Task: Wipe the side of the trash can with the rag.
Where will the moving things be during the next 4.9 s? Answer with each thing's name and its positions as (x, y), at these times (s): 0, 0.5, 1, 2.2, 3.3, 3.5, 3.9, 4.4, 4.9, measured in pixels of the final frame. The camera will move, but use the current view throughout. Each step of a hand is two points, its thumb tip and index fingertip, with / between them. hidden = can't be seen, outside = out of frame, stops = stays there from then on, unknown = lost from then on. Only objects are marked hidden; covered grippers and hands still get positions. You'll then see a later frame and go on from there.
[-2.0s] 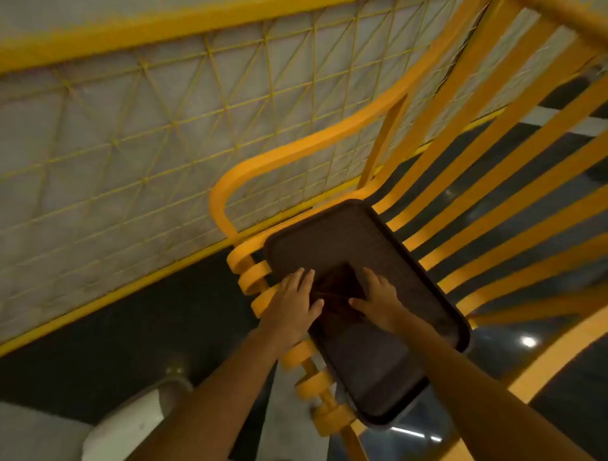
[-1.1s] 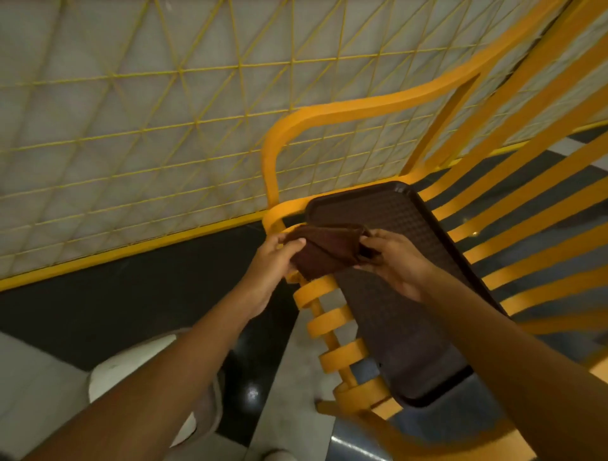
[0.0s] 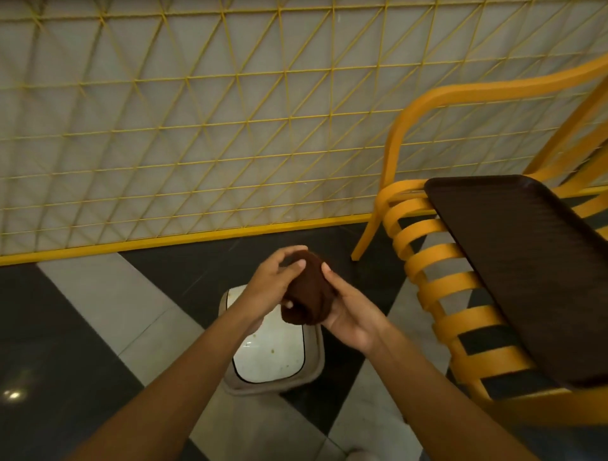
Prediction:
dark brown rag: (306, 288) (343, 277) (315, 290) (302, 276) (318, 313) (322, 331) (325, 347) (324, 340) (326, 335)
left hand: (303, 258)/(310, 244) (282, 285)/(287, 267) (298, 292)/(295, 268) (302, 293)/(300, 269) stops
right hand: (320, 269)/(303, 273) (339, 286)/(342, 278) (315, 291)/(314, 283) (308, 275)/(303, 279) (319, 319)/(318, 314) (323, 339)/(322, 334) (324, 353)/(328, 348) (324, 347)/(329, 341) (327, 340)/(331, 336)

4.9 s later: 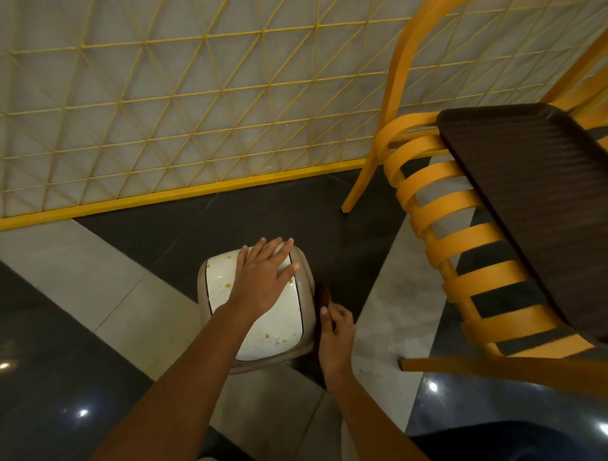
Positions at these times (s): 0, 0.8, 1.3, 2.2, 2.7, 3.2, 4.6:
dark brown rag: (323, 302) (308, 268) (303, 255) (319, 303) (323, 327) (316, 289) (300, 248)
right hand: (325, 308)/(328, 302) (311, 272)/(308, 267) (306, 257)/(299, 251) (320, 314)/(318, 305) (320, 337)/(325, 330) (319, 300)/(319, 292) (301, 248)/(292, 243)

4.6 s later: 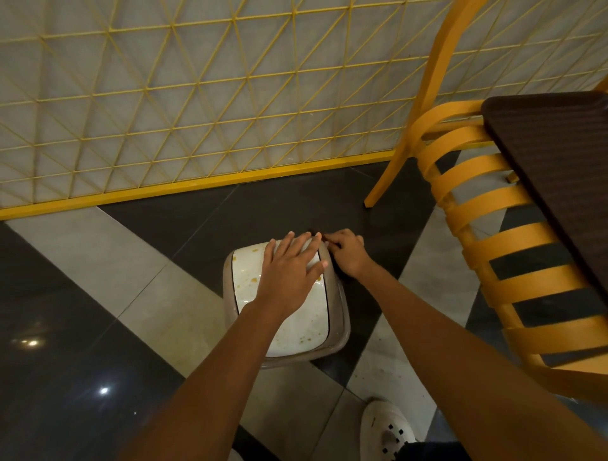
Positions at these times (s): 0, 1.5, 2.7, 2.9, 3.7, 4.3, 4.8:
dark brown rag: (326, 240) (321, 240) (335, 263) (344, 293) (346, 301) (339, 279) (326, 246)
right hand: (328, 240)/(317, 235) (330, 242)/(318, 238) (338, 270)/(330, 262) (346, 304)/(338, 295) (348, 309)/(346, 299) (343, 282)/(334, 279) (332, 246)/(318, 241)

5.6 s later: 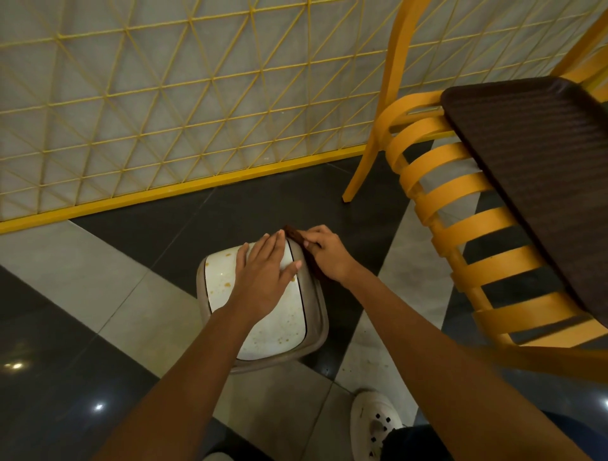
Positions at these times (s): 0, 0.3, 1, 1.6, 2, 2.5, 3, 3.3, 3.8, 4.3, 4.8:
dark brown rag: (296, 239) (296, 238) (309, 251) (304, 248) (306, 249) (298, 240) (304, 255) (299, 258) (302, 254) (313, 270) (315, 270)
right hand: (306, 242)/(291, 236) (307, 242)/(292, 236) (316, 256)/(304, 250) (312, 253)/(300, 247) (313, 255)/(300, 248) (309, 248)/(295, 239) (318, 264)/(303, 247) (313, 269)/(299, 246) (311, 263)/(299, 243) (320, 268)/(309, 263) (322, 272)/(309, 269)

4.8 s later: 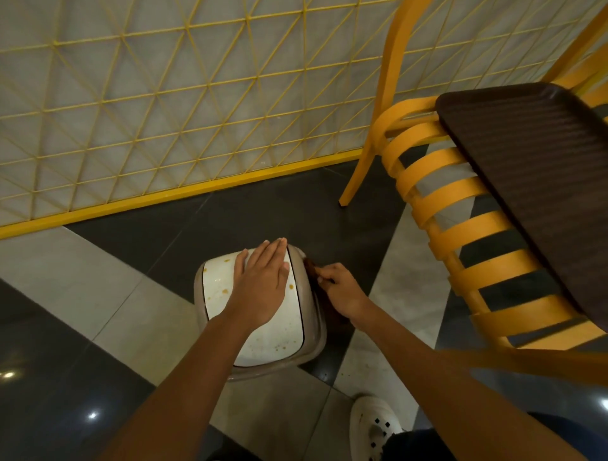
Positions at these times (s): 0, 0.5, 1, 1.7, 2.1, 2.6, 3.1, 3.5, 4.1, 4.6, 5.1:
dark brown rag: (313, 275) (310, 269) (310, 275) (299, 283) (308, 274) (311, 269) (314, 284) (317, 287) (310, 279) (309, 288) (313, 277)
right hand: (320, 277)/(307, 274) (319, 276)/(305, 269) (318, 285)/(306, 274) (289, 292)/(295, 278) (318, 285)/(305, 263) (319, 275)/(304, 270) (323, 295)/(310, 289) (322, 296)/(312, 293) (317, 289)/(314, 276) (302, 304)/(304, 288) (314, 265)/(312, 251)

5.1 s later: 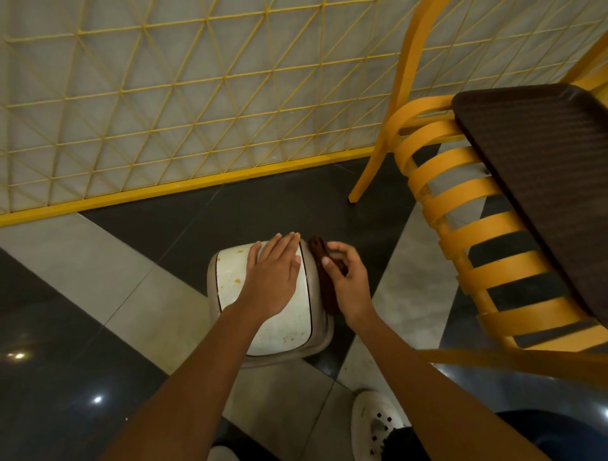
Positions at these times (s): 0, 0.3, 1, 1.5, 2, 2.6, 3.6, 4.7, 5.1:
dark brown rag: (323, 270) (319, 266) (317, 268) (315, 262) (316, 264) (324, 287) (327, 303) (327, 295) (326, 310)
right hand: (324, 258)/(323, 244) (324, 252)/(326, 232) (318, 275)/(318, 266) (316, 269)/(316, 260) (319, 270)/(319, 267) (327, 280)/(324, 278) (329, 297)/(326, 296) (328, 296)/(329, 296) (330, 292)/(328, 292)

